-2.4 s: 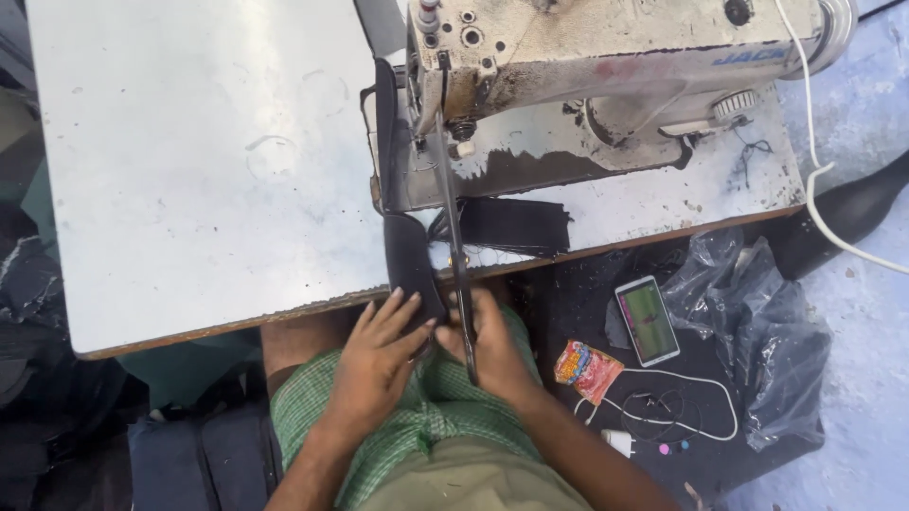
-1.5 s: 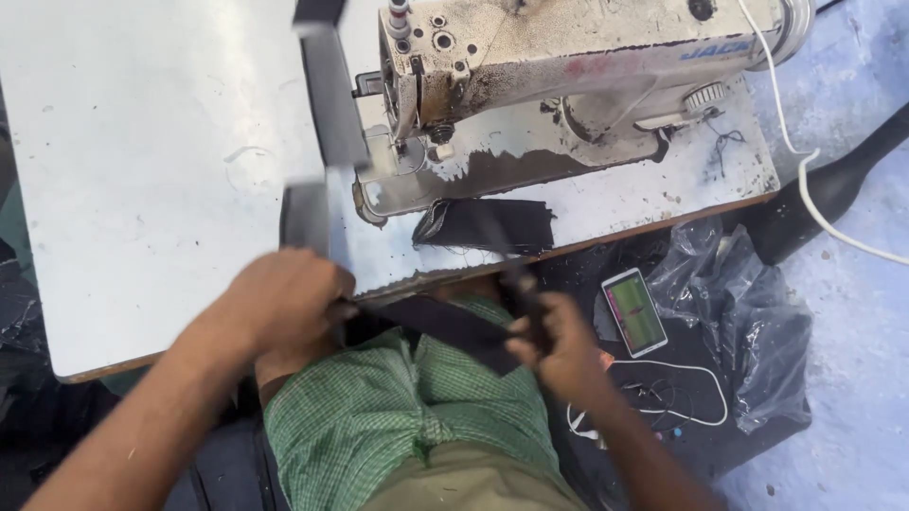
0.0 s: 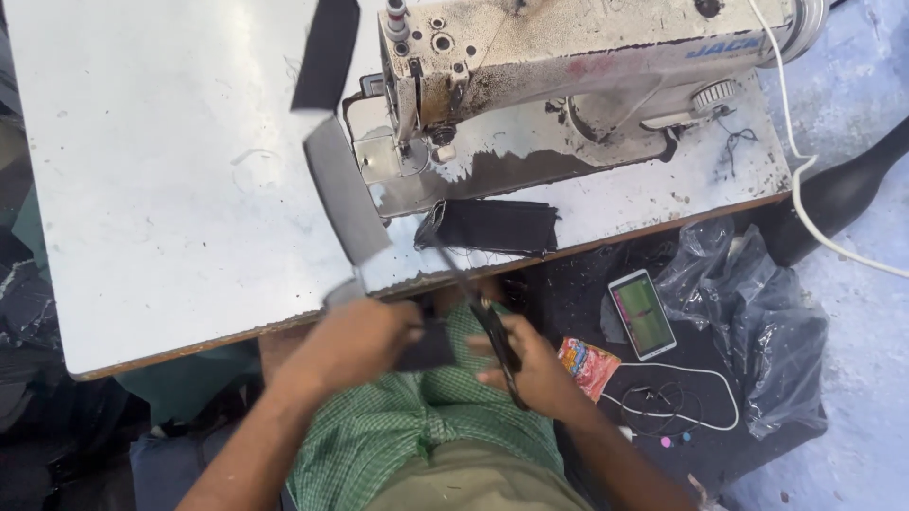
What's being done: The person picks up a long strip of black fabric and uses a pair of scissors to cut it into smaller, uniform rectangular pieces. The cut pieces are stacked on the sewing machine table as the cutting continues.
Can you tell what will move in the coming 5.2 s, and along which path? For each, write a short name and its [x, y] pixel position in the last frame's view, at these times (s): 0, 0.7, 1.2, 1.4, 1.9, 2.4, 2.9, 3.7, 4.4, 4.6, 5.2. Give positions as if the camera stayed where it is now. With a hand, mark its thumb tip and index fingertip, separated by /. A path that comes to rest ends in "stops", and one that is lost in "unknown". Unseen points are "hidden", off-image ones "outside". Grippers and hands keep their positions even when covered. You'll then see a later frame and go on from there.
large black tailor's scissors: [480, 305] [622, 178] [468, 220] [436, 213] [440, 209] [481, 354] [469, 321] [592, 164] [440, 206] [458, 254] [460, 322]
long chained strip of black fabric: [341, 185] [356, 138] [350, 139] [343, 138] [344, 176] [342, 176] [340, 175] [336, 144] [333, 151] stops
black fabric piece: [419, 345] [510, 223] [502, 220] [505, 219] [490, 229] [488, 227] [488, 227] hidden hidden hidden hidden
black fabric piece: hidden hidden hidden hidden [390, 293] [387, 290] [394, 318] [487, 222] stops
left hand: [412, 329]/[406, 332] [454, 233]/[441, 240] [425, 209]/[413, 218] [426, 216]/[412, 215] [383, 285]/[374, 283] [381, 282]/[380, 278] [384, 320]/[381, 320] [432, 237]/[412, 254] [371, 263]/[360, 272] [371, 261]/[366, 262] [367, 272]/[361, 266]
right hand: [479, 378]/[486, 326] [570, 220]/[613, 207] [483, 242]/[511, 219] [491, 242]/[485, 212] [467, 247]/[481, 214] [514, 421]/[497, 387] [482, 393]/[485, 352] [550, 212]/[591, 195] [464, 250]/[482, 216] [468, 328]/[480, 279] [481, 389]/[476, 365]

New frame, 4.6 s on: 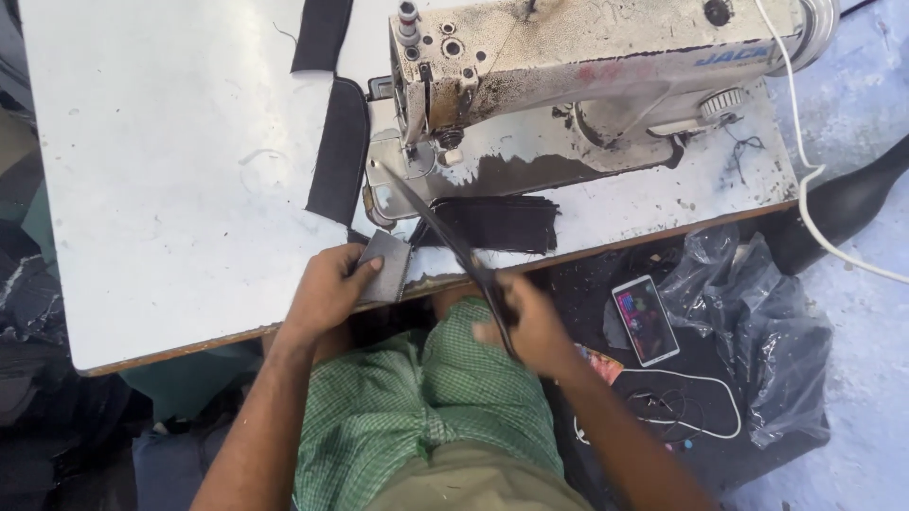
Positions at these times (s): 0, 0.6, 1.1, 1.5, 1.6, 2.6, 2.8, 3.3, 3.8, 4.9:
large black tailor's scissors: [466, 258] [465, 326] [445, 267] [443, 326] [500, 308] [480, 346] [471, 320] [464, 299] [422, 280] [598, 184]
long chained strip of black fabric: [339, 156] [341, 154] [356, 159] [350, 170] [318, 193] [317, 149] [317, 150] [327, 147] [351, 148] [351, 135]
black fabric piece: [384, 267] [381, 275] [402, 293] [421, 338] [448, 323] [494, 224] [494, 224] [494, 224] [494, 224] hidden
black fabric piece: hidden hidden hidden hidden hidden [387, 265] [388, 267] [367, 266] [412, 306] [494, 220]
left hand: [379, 263]/[374, 264] [375, 274]/[369, 268] [386, 363]/[410, 325] [348, 262]/[365, 250] [332, 281]/[345, 275] [385, 258]/[379, 250] [385, 260]/[378, 249] [378, 331]/[396, 312] [349, 307]/[385, 239] [396, 245]/[385, 242]
right hand: [474, 333]/[486, 283] [485, 394]/[480, 369] [429, 341]/[443, 302] [451, 388]/[463, 338] [498, 369]/[514, 324] [511, 414]/[495, 381] [500, 394]/[487, 362] [469, 376]/[475, 335] [420, 353]/[431, 303] [565, 226]/[608, 209]

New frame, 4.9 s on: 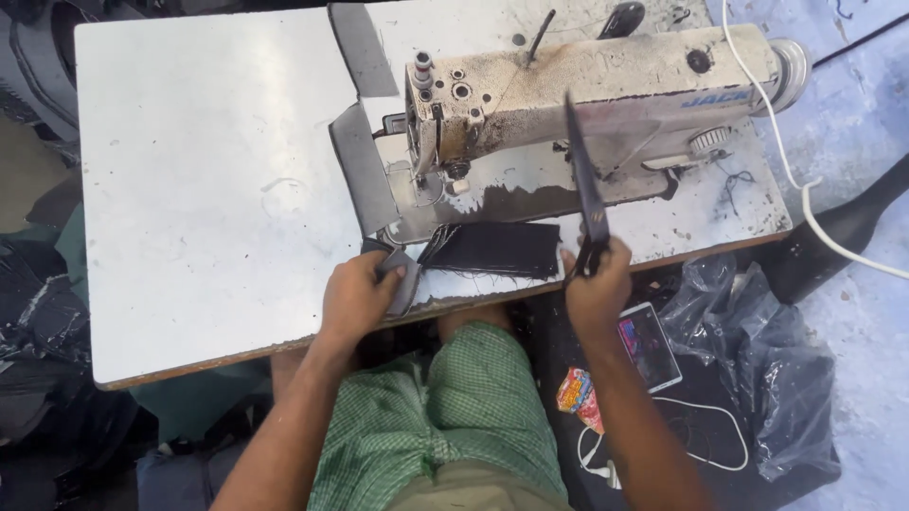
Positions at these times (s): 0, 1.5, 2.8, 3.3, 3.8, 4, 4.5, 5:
large black tailor's scissors: [592, 213] [418, 309] [435, 239] [418, 241] [411, 250] [454, 279] [478, 363] [479, 354]
long chained strip of black fabric: [362, 168] [376, 177] [377, 153] [377, 153] [366, 208] [354, 201] [358, 210] [359, 208]
black fabric piece: [398, 278] [406, 315] [507, 253] [514, 255] [506, 259] [487, 251] stops
black fabric piece: hidden hidden hidden [422, 298] [399, 315] [391, 305] [394, 314] [397, 314]
left hand: [402, 269]/[391, 267] [345, 337]/[375, 275] [419, 254]/[409, 262] [416, 298]/[400, 300] [386, 306]/[384, 303] [378, 300]/[383, 304] [380, 311]/[388, 311] [380, 314]/[385, 314]
right hand: [562, 252]/[602, 236] [421, 368]/[435, 331] [472, 270]/[474, 236] [477, 265]/[465, 227] [474, 275]/[455, 238] [461, 336]/[472, 288] [511, 437]/[494, 399] [513, 424]/[494, 389]

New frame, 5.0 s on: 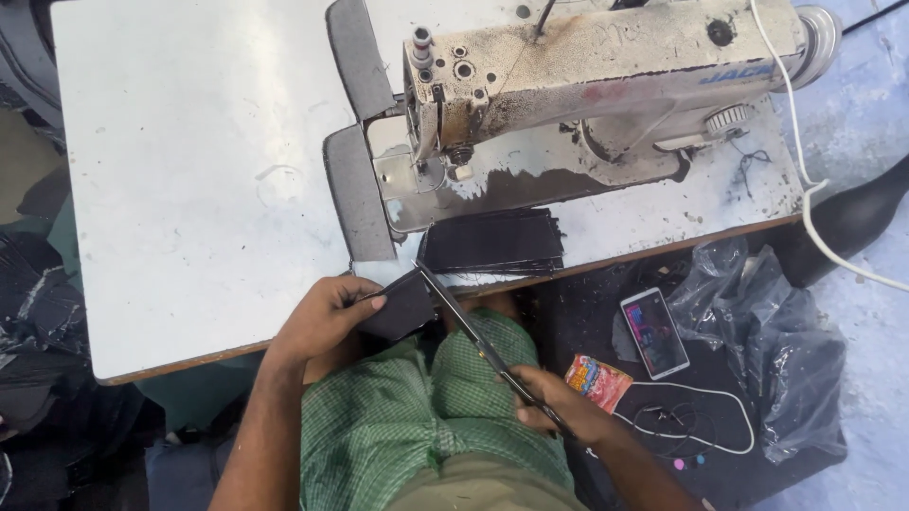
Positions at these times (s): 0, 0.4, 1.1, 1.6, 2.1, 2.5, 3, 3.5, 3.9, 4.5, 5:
large black tailor's scissors: [483, 345] [484, 341] [631, 216] [497, 231] [419, 208] [477, 332] [465, 332] [504, 295] [617, 206] [421, 226] [416, 220]
long chained strip of black fabric: [358, 194] [345, 201] [358, 154] [345, 131] [341, 186] [344, 185] [342, 185] [349, 213] [343, 165] [335, 152] [326, 162]
black fabric piece: [398, 305] [400, 333] [504, 283] [486, 243] [491, 238] [489, 240] [489, 240] [489, 240] hidden hidden hidden
black fabric piece: hidden hidden hidden hidden [399, 304] [397, 303] [400, 313] [435, 371] [499, 268] [500, 241] [487, 238]
left hand: [381, 304]/[386, 304] [379, 339]/[377, 341] [428, 311]/[421, 313] [426, 251]/[410, 270] [388, 302]/[374, 301] [388, 296]/[385, 289] [386, 309]/[380, 304] [396, 390]/[402, 365] [434, 291]/[417, 306] [425, 256]/[409, 270] [385, 290]/[376, 289]
right hand: [518, 417]/[498, 380] [493, 415]/[500, 369] [571, 268]/[611, 242] [495, 264]/[527, 239] [447, 254]/[464, 219] [512, 389]/[492, 363] [494, 401]/[488, 378] [480, 380]/[492, 328] [563, 258]/[601, 235] [458, 255]/[466, 222] [443, 267]/[459, 227]

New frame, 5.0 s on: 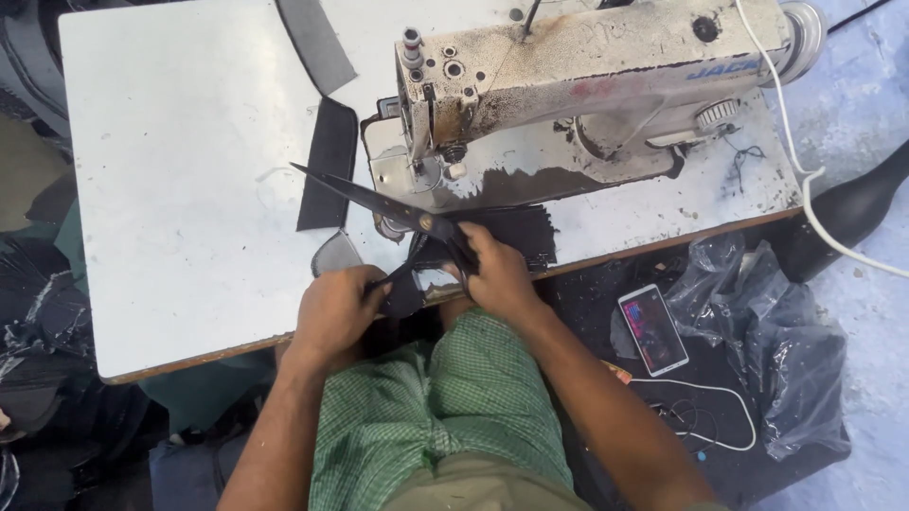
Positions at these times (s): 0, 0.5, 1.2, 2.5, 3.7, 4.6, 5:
large black tailor's scissors: [419, 220] [486, 360] [460, 332] [564, 177] [437, 210] [463, 336] [462, 340]
long chained strip of black fabric: [330, 163] [337, 172] [321, 176] [334, 131] [335, 173] [329, 170] [314, 173]
black fabric piece: [399, 294] [399, 301] [397, 304] [487, 237] stops
left hand: [389, 289]/[380, 289] [388, 291]/[386, 286] [380, 300]/[377, 298] [434, 249]/[418, 261] [386, 289]/[375, 283] [379, 297]/[375, 282] [361, 314]/[362, 301]
right hand: [446, 267]/[462, 226] [522, 432]/[505, 386] [485, 396]/[478, 357] [544, 221]/[581, 202] [459, 257]/[474, 222] [487, 401]/[479, 378] [493, 414]/[482, 377]

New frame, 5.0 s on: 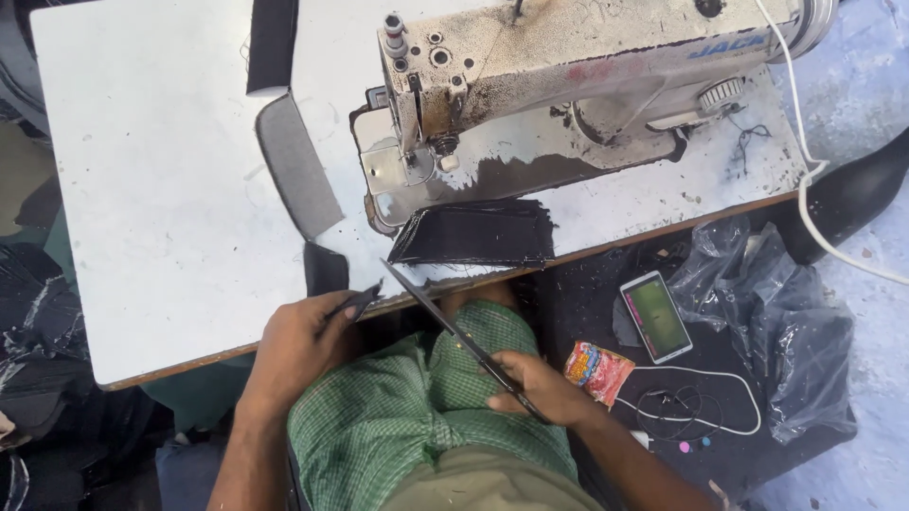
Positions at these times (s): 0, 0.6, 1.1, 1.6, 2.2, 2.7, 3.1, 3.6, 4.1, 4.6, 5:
large black tailor's scissors: [457, 334] [445, 320] [443, 330] [435, 282] [394, 302] [412, 315] [403, 294] [521, 277] [532, 189] [418, 222] [404, 282]
long chained strip of black fabric: [298, 168] [300, 172] [306, 175] [290, 170] [305, 172] [305, 212] [327, 203] [333, 194] [340, 148] [321, 150] [305, 216]
black fabric piece: [381, 280] [405, 278] [423, 276] [396, 348] [403, 362] [424, 365] [413, 353] [435, 323] [477, 232] stops
left hand: [352, 311]/[354, 298] [356, 316]/[357, 296] [359, 321]/[360, 302] [363, 310]/[364, 298] [322, 329]/[325, 317] [293, 357]/[289, 351] [400, 358]/[394, 351] [357, 332]/[349, 323] [418, 241]/[399, 245] [389, 260]/[357, 254] [364, 350]/[360, 342]
right hand: [490, 408]/[479, 371] [469, 398]/[464, 343] [467, 396]/[459, 360] [442, 333]/[462, 291] [406, 339]/[424, 306] [430, 360]/[441, 318] [421, 362]/[427, 311] [492, 331]/[516, 288] [533, 227]/[567, 206] [478, 264]/[472, 224] [415, 354]/[427, 302]

